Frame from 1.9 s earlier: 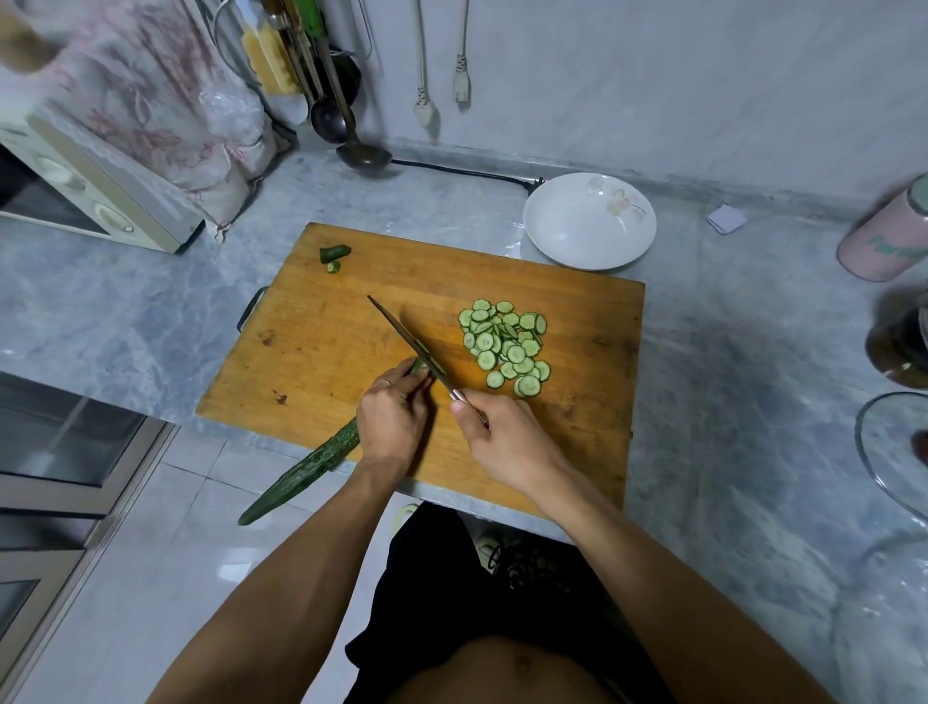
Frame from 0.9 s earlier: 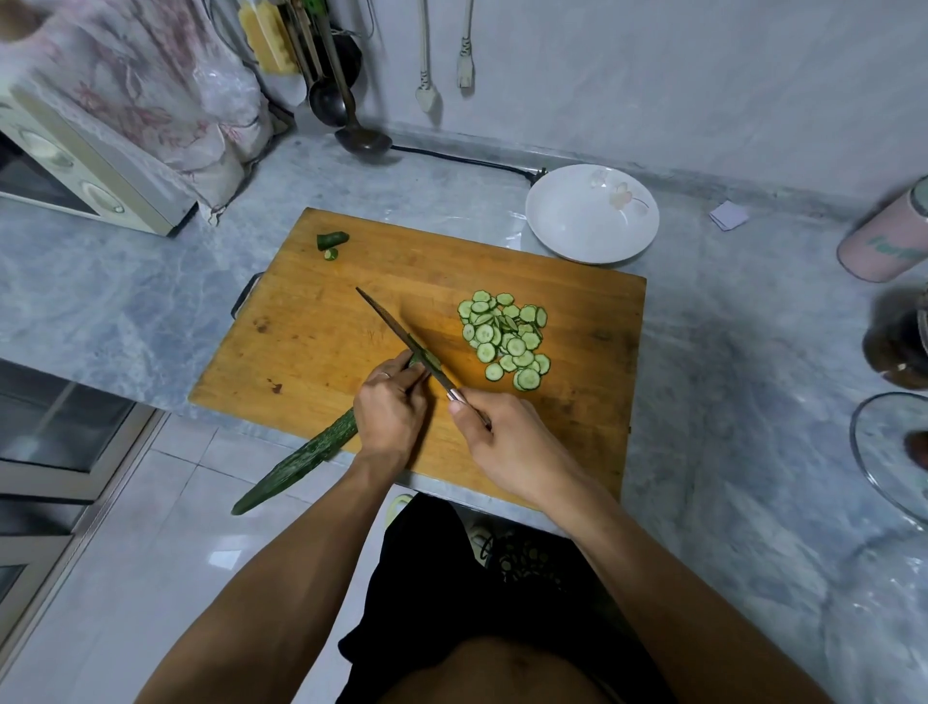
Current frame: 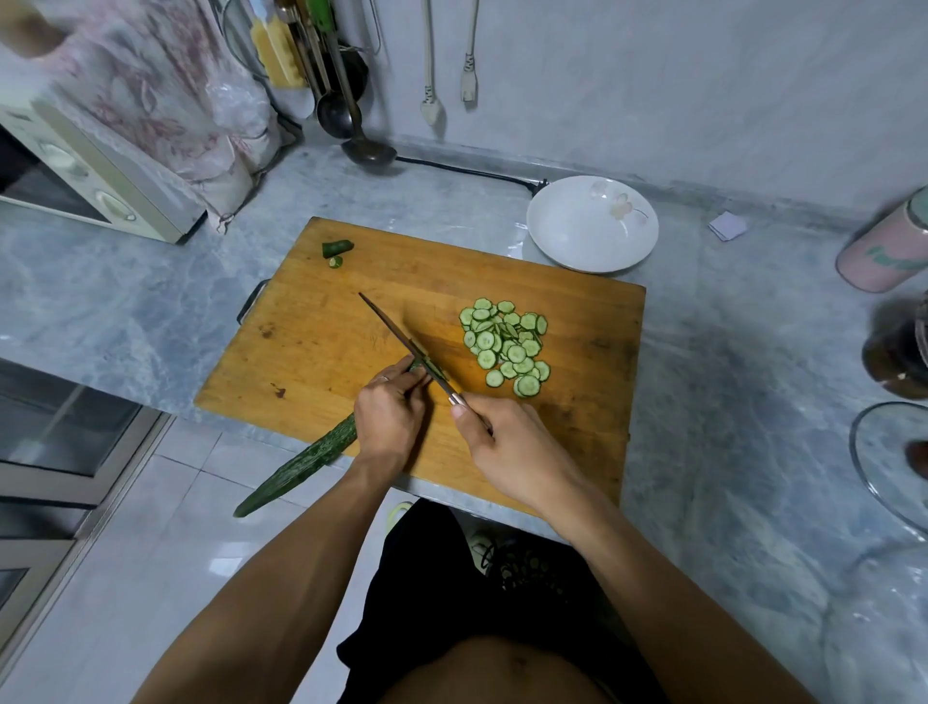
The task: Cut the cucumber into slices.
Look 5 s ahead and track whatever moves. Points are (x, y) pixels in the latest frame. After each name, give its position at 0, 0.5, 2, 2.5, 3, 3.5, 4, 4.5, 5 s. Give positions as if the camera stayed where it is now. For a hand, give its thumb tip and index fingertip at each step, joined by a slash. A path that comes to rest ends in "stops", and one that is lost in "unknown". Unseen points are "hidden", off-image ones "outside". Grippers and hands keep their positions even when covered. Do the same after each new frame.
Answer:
cleaver with patterned blade: (420, 359) (418, 357) (417, 361) (411, 350) (434, 340) (485, 370) (506, 381) (515, 380) (509, 389)
left hand: (416, 390)/(425, 375) (416, 389)/(426, 376) (412, 390)/(424, 376) (417, 389)/(426, 379) (412, 382)/(420, 365) (467, 375)/(469, 370) (467, 330)/(475, 318) (432, 296)/(437, 299) (474, 337)/(500, 325)
right hand: (453, 406)/(472, 439) (448, 403)/(460, 432) (450, 409)/(473, 443) (440, 393)/(445, 419) (468, 376)/(475, 406) (521, 412)/(526, 390) (537, 423)/(544, 399) (555, 433)/(562, 412) (540, 428)/(546, 407)

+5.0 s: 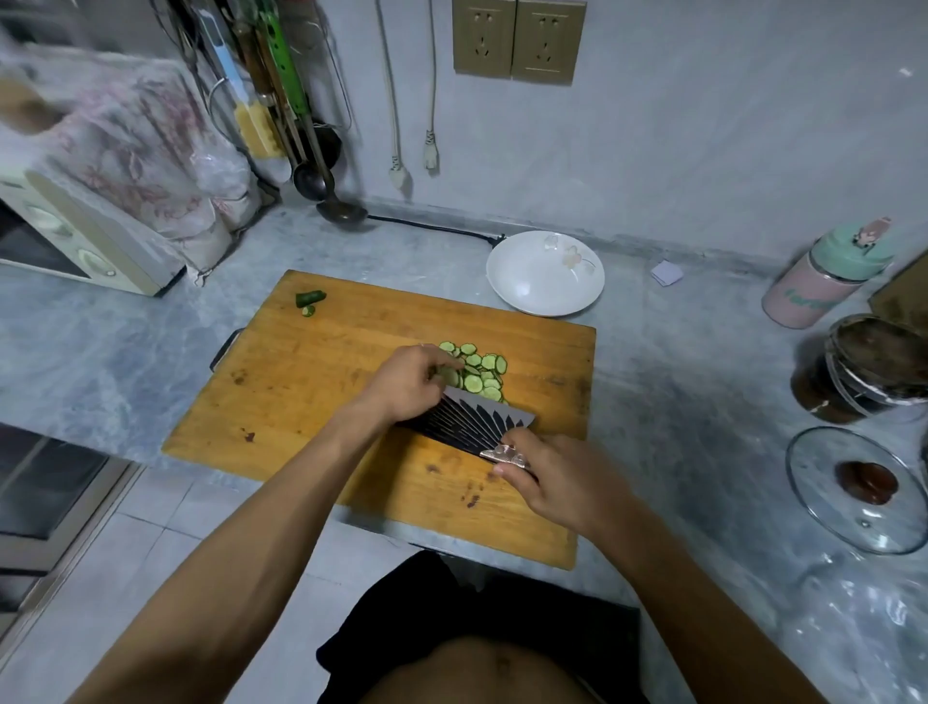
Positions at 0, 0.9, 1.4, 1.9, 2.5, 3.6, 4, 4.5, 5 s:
long green cucumber: (282, 485) (259, 492) (304, 466) (311, 474) stops
cleaver with patterned blade: (465, 422) (398, 397) (446, 387) (409, 396) (402, 408) (402, 397) (390, 401) stops
left hand: (435, 376)/(460, 364) (334, 425)/(329, 398) (388, 426)/(391, 396) (393, 413)/(391, 401) (392, 435)/(403, 415) (392, 436)/(403, 414) (387, 442)/(399, 427) (390, 436)/(400, 418) (391, 438)/(401, 418)
right hand: (494, 459)/(501, 439) (425, 417)/(424, 447) (473, 408)/(478, 445) (443, 437)/(448, 474) (438, 448)/(455, 481) (433, 434)/(448, 469) (431, 445)/(431, 471) stops

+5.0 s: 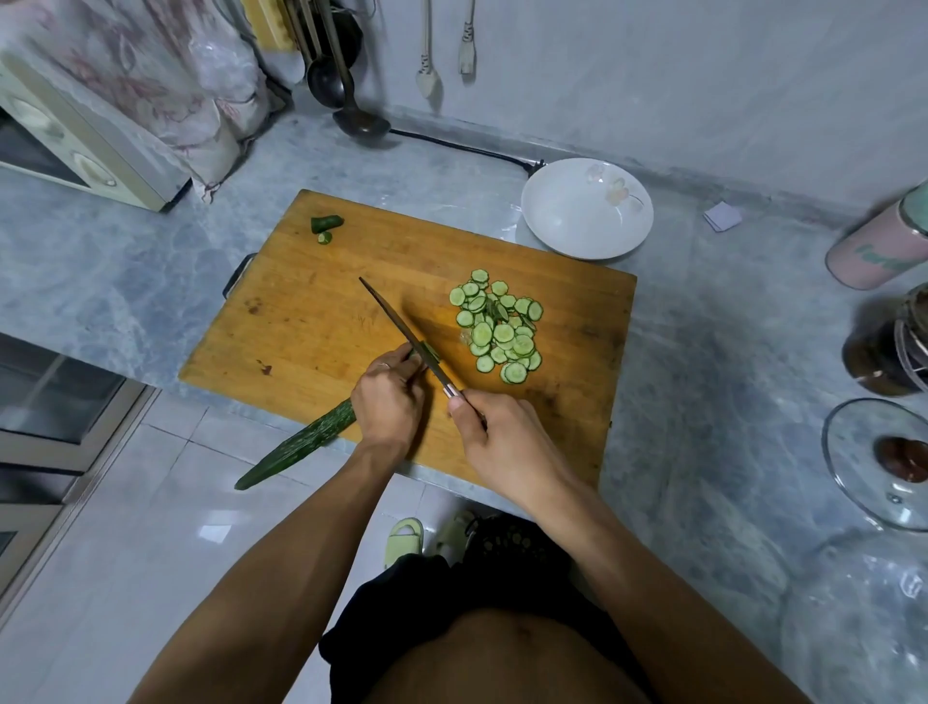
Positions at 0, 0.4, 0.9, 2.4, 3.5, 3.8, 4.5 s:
right hand: (454, 396)/(460, 427) (446, 387)/(453, 414) (449, 385)/(451, 414) (441, 384)/(445, 412) (442, 398)/(447, 427) (435, 389)/(436, 411) (440, 399)/(449, 423)

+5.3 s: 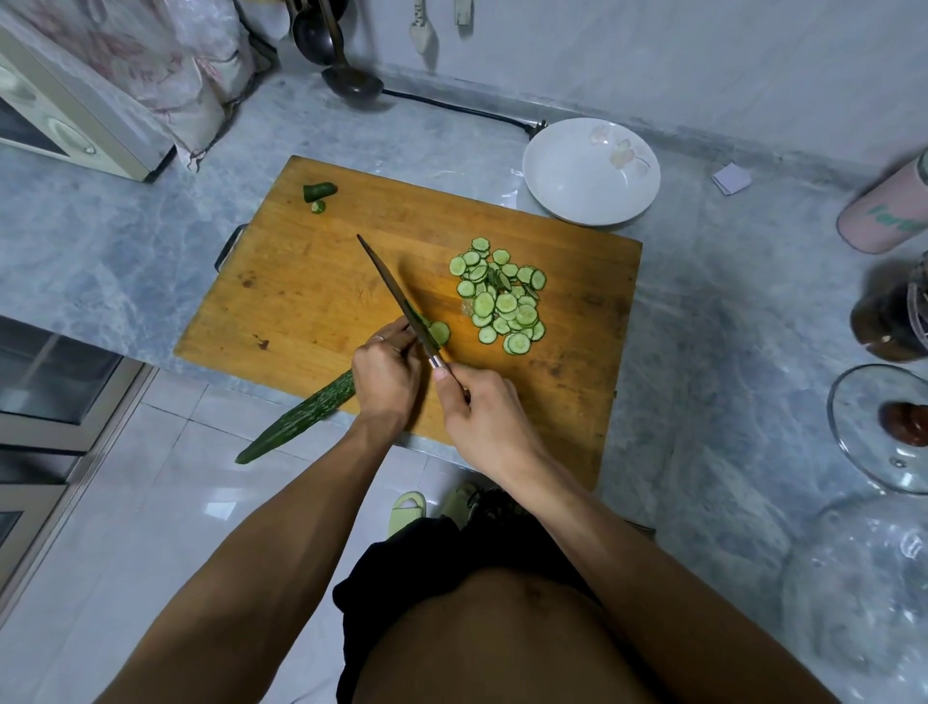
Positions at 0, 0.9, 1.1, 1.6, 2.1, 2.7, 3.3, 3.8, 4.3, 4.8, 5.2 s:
long green cucumber: (328, 396) (330, 398) (329, 396) (308, 392) (308, 392) (313, 390) stops
cleaver with patterned blade: (410, 314) (441, 297) (445, 294) (486, 337) (479, 352) (467, 300) (413, 334) (415, 329) (410, 330) (408, 319) (417, 319)
left hand: (410, 345)/(420, 341) (408, 345)/(415, 326) (403, 331)/(410, 312) (478, 320)/(488, 320) (496, 297)/(487, 274) (403, 342)/(399, 324) (397, 356)/(414, 340) (396, 366)/(414, 337) (397, 369)/(411, 342) (400, 364)/(410, 345) (395, 359)/(412, 337)
right hand: (441, 367)/(443, 399) (474, 339)/(485, 381) (491, 338)/(509, 377) (513, 380)/(521, 355) (508, 398)/(518, 369) (500, 354)/(512, 393) (457, 381)/(483, 416) (453, 378)/(470, 406) (445, 376)/(461, 403) (436, 367)/(443, 388) (448, 368)/(461, 399)

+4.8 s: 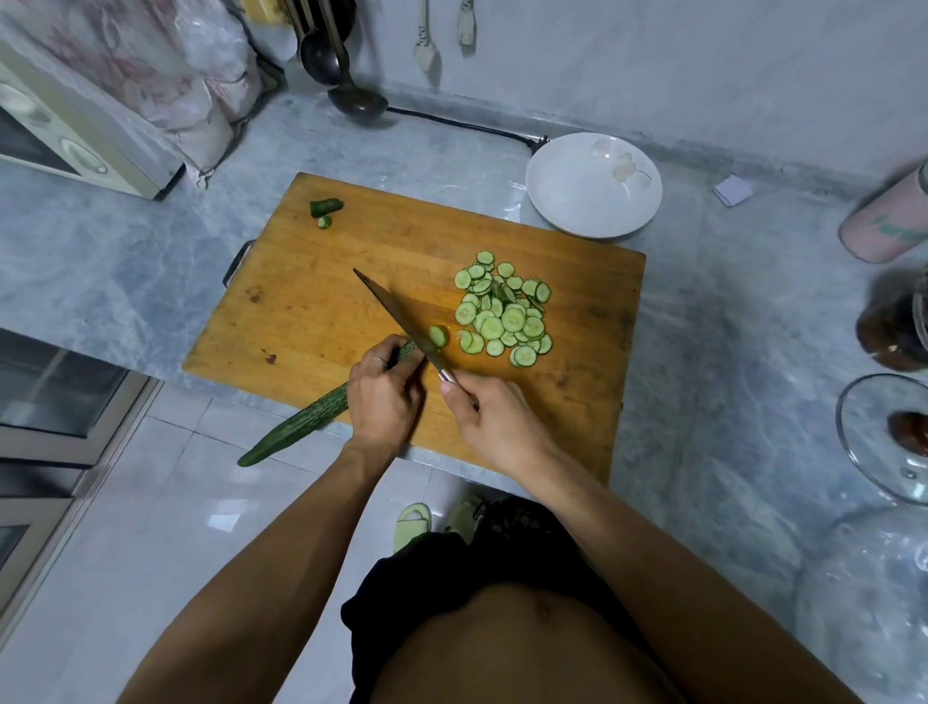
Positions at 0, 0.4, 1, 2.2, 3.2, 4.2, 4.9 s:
right hand: (443, 381)/(450, 402) (456, 382)/(469, 413) (448, 396)/(458, 421) (454, 379)/(466, 415) (439, 388)/(446, 412) (444, 386)/(461, 423) (440, 384)/(453, 415)

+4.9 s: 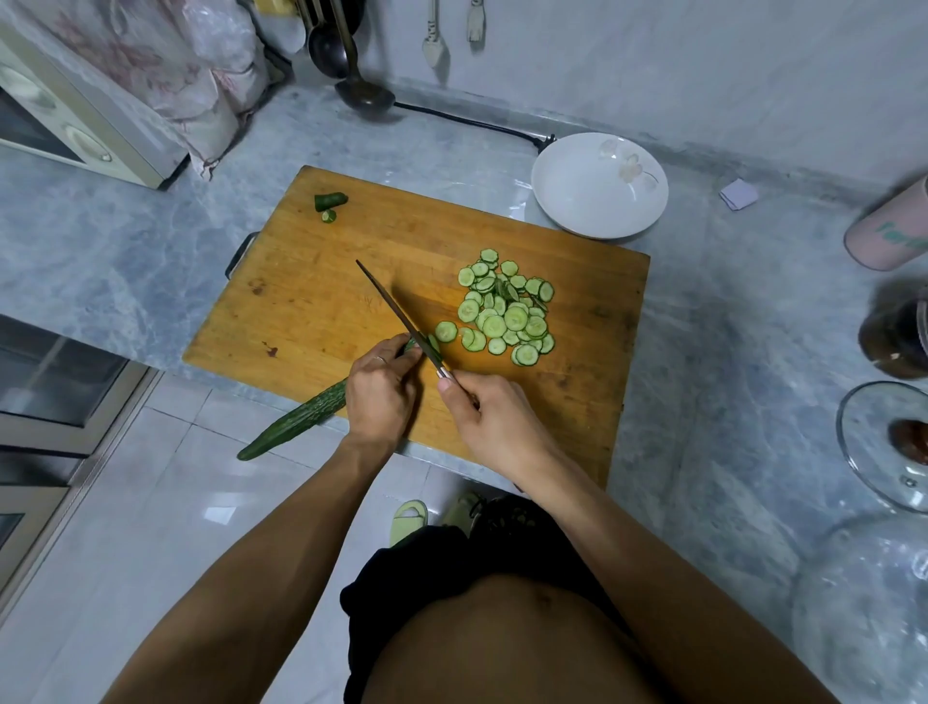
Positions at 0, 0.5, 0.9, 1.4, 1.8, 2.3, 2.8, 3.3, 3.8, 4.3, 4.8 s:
cleaver with patterned blade: (412, 328) (432, 316) (410, 330) (416, 333) (416, 333) (433, 317) (415, 342) (414, 336) (451, 316) (486, 364) (477, 371)
left hand: (405, 373)/(419, 355) (407, 366)/(417, 350) (405, 369)/(418, 354) (409, 371)/(417, 357) (403, 378)/(416, 354) (399, 378)/(417, 350) (402, 377)/(418, 355) (402, 378)/(417, 357) (392, 353)/(405, 327) (491, 342)/(504, 332) (477, 297)/(483, 294)
right hand: (442, 380)/(455, 412) (466, 361)/(473, 396) (445, 383)/(461, 415) (445, 385)/(457, 418) (443, 379)/(455, 412) (470, 363)/(476, 400) (452, 393)/(474, 429) (442, 383)/(459, 418) (489, 365)/(496, 393) (509, 407)/(530, 378) (507, 421)/(529, 390)

